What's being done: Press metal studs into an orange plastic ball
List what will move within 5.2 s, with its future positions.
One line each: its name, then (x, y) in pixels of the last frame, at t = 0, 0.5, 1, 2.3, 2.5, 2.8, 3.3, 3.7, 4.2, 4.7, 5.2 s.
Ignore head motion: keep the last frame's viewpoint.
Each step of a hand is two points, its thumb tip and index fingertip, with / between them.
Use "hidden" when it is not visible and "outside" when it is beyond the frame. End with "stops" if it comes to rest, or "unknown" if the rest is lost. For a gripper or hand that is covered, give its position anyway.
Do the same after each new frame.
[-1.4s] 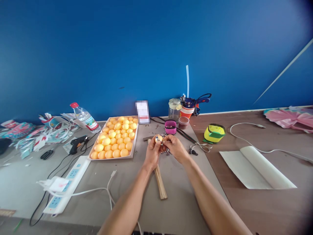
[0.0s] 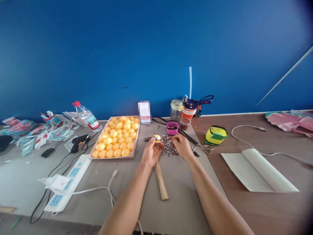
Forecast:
left hand: (154, 137)/(157, 138) (157, 138)/(157, 135) (158, 139)/(160, 138) (161, 140)/(161, 137) (159, 139)/(160, 137) (155, 138)/(155, 133) (158, 139)/(159, 137) (158, 140)/(160, 138) (158, 139)/(160, 137) (160, 140)/(158, 135) (161, 141)/(158, 135)
right hand: (173, 140)/(171, 141) (170, 137)/(171, 138) (165, 140)/(166, 140) (164, 141)/(165, 143) (164, 140)/(167, 142) (173, 142)/(170, 142) (174, 143)/(171, 143) (170, 138)/(169, 136) (169, 138)/(168, 137) (164, 141)/(163, 142) (164, 142)/(163, 143)

